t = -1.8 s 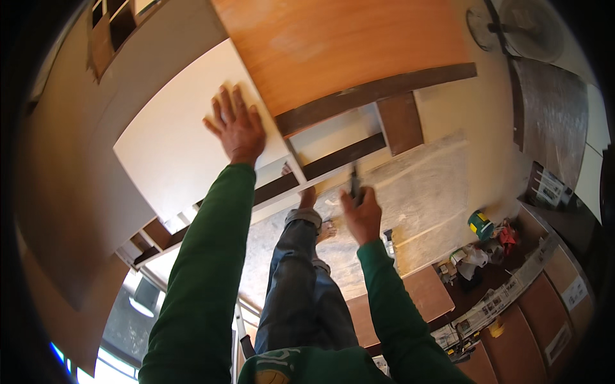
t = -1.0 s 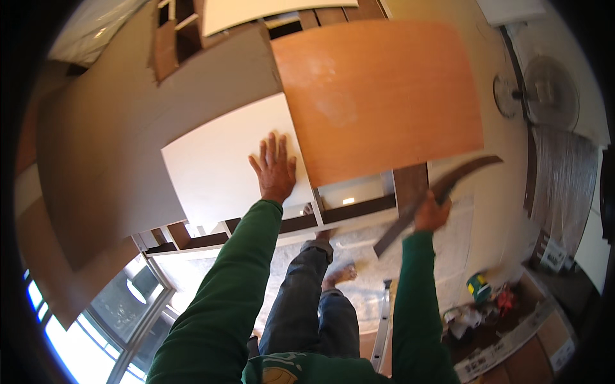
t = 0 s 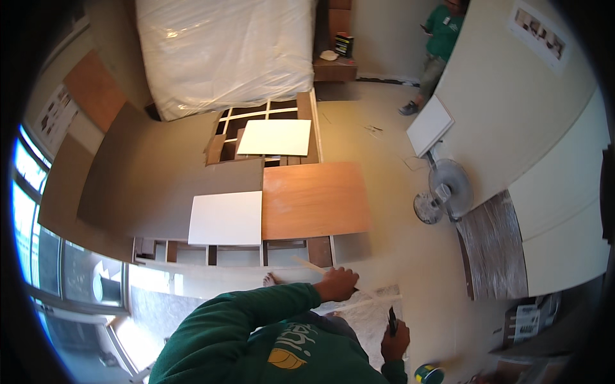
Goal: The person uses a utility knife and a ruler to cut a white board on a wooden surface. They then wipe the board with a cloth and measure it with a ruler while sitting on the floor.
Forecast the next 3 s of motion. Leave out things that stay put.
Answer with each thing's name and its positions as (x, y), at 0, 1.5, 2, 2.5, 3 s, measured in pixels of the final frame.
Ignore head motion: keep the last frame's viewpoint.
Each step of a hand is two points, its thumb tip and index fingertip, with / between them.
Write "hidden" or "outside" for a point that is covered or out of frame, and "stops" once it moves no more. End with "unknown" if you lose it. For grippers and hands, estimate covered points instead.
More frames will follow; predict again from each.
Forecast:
black utility knife: (392, 322) (316, 259) (280, 252) (292, 256) (362, 259)
brown and white laminate strip: (319, 270) (256, 253) (265, 244) (278, 242) (359, 241)
left hand: (355, 293)/(352, 281) (225, 238)/(233, 235) (251, 212)/(255, 214) (255, 237)/(261, 245) (258, 254)/(257, 257)
right hand: (388, 328)/(394, 323) (310, 265)/(319, 268) (268, 247)/(269, 254) (278, 261)/(283, 261) (347, 258)/(350, 258)

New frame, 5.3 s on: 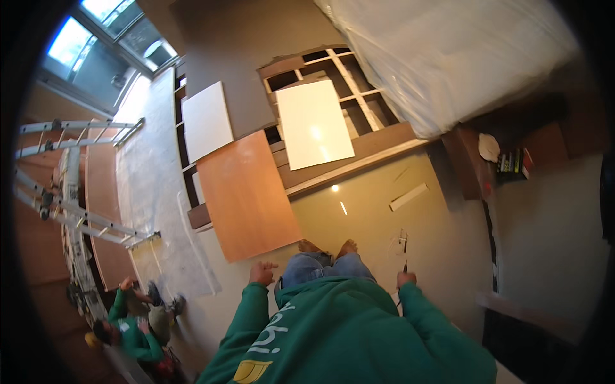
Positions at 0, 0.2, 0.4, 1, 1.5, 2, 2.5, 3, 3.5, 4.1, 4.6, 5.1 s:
black utility knife: (405, 270) (415, 239) (422, 210) (470, 159) hidden hidden hidden hidden hidden hidden hidden hidden
glossy white board: (207, 122) (207, 122) (207, 122) (207, 122) (207, 122) (207, 122) (208, 131) (208, 129) (202, 121) (217, 135) (225, 198) (242, 222)
left hand: (273, 268)/(278, 266) (273, 280)/(276, 279) (269, 262)/(271, 259) (323, 213)/(326, 214) (320, 224)/(318, 230) (246, 213)/(241, 225) (195, 162)/(190, 172) (195, 159)/(197, 167) (186, 143)/(186, 148) (217, 158)/(208, 163) (282, 227)/(267, 223) (270, 227)/(268, 228)
right hand: (402, 273)/(401, 278) (411, 244)/(411, 248) (418, 213)/(414, 223) (476, 155)/(483, 156) (474, 146)/(483, 152) (340, 139)/(342, 134) (235, 125)/(242, 124) (237, 128)/(242, 127) (237, 116)/(242, 123) (249, 150)/(248, 166) (244, 207)/(234, 228) (267, 210)/(270, 221)

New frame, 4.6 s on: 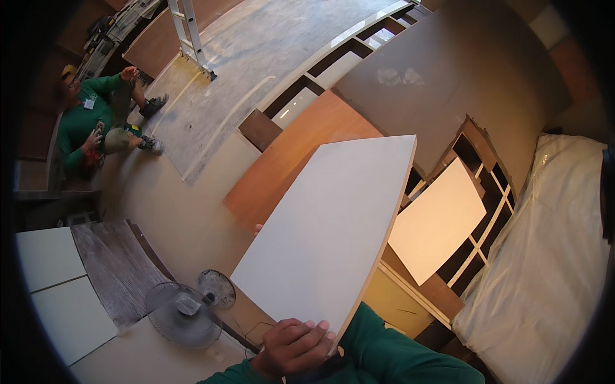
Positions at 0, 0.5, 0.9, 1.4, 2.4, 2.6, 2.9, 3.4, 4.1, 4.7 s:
glossy white board: (327, 235) (296, 223) (274, 227) (293, 215) (278, 219) (278, 221) (273, 225) (269, 217) stops
glossy white board: (437, 221) (437, 221) (437, 221) (437, 221) (437, 221) (437, 221) (437, 221) (429, 222) (446, 214) (332, 165)
left hand: (330, 343)/(328, 338) (315, 308)/(313, 311) (282, 315)/(284, 316) (282, 300)/(288, 298) (264, 264)/(270, 266) (268, 265)/(272, 268) (257, 261)/(259, 266) (356, 237)/(350, 222) (399, 256)/(391, 249) (337, 215)/(335, 222)
right hand: (315, 228)/(277, 228) (317, 227)/(304, 229) (351, 248)/(327, 245) (332, 238)/(322, 248) (298, 196)/(309, 196) (292, 199)/(303, 195) (346, 215)/(356, 210) (441, 258)/(432, 270) (476, 246)/(466, 250) (378, 140)/(391, 149)

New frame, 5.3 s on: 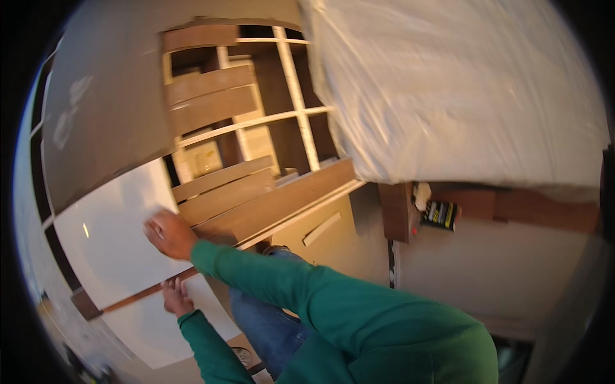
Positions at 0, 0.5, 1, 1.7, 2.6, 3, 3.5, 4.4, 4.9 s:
white cloth: (422, 195) (422, 195) (427, 197) (175, 182) (72, 200) (96, 197) (195, 179) (140, 252) (86, 272)
left hand: (162, 279)/(167, 279) (209, 279)/(208, 289) (326, 245)/(323, 241) (185, 282)/(163, 292) (163, 262)/(122, 268) (160, 269)/(116, 274) (160, 263)/(117, 270) (181, 247)/(164, 245) (185, 244)/(165, 240)
right hand: (154, 228)/(159, 227) (408, 228)/(406, 232) (417, 211)/(415, 211) (214, 214)/(208, 214) (59, 233)/(59, 213) (86, 226)/(87, 208) (174, 195)/(178, 178) (132, 276)/(120, 264) (86, 301)/(80, 285)

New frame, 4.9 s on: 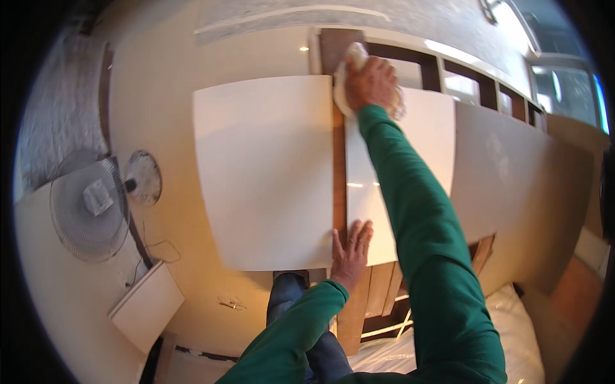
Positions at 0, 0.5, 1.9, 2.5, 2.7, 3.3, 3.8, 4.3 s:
white cloth: (368, 84) (366, 233) (360, 249) (386, 266) (400, 211) (419, 248) (332, 294) (307, 157)
left hand: (360, 250)/(370, 229) (345, 224)/(353, 202) (355, 140)/(380, 101) (360, 150)/(377, 100) (359, 154)/(373, 102) (370, 155)/(377, 105) (228, 200)/(207, 191) (251, 213)/(225, 195)
right hand: (349, 62)/(370, 69) (347, 218)/(363, 217) (355, 233)/(366, 236) (385, 242)/(396, 246) (397, 186)/(403, 194) (421, 234)/(429, 239) (324, 279)/(341, 274) (296, 127)/(316, 135)

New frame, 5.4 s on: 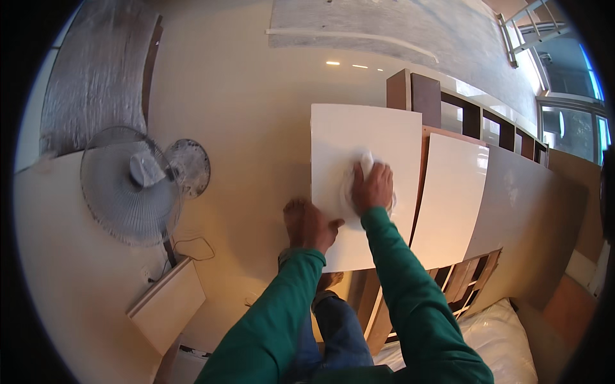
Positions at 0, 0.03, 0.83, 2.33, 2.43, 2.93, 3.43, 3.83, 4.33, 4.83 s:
glossy white board: (363, 185) (363, 185) (364, 185) (359, 200) stops
white cloth: (366, 190) (366, 178) (300, 157) (334, 222) (329, 181) (311, 303) (324, 197) (352, 298) (374, 278) (330, 178)
left hand: (338, 218)/(315, 204) (338, 218)/(317, 203) (332, 226)/(311, 213) (387, 175)/(396, 124) (386, 174)/(396, 122) (383, 171)/(395, 122) (382, 164)/(395, 114) (379, 172)/(390, 120) (380, 171)/(393, 119) (384, 176)/(395, 122)
right hand: (359, 173)/(375, 175) (358, 155)/(374, 158) (274, 137)/(291, 132) (320, 203)/(331, 202) (309, 159)/(321, 151) (318, 284)/(322, 288) (315, 180)/(324, 175) (365, 289)/(365, 291) (383, 264)/(388, 272) (332, 150)/(332, 149)

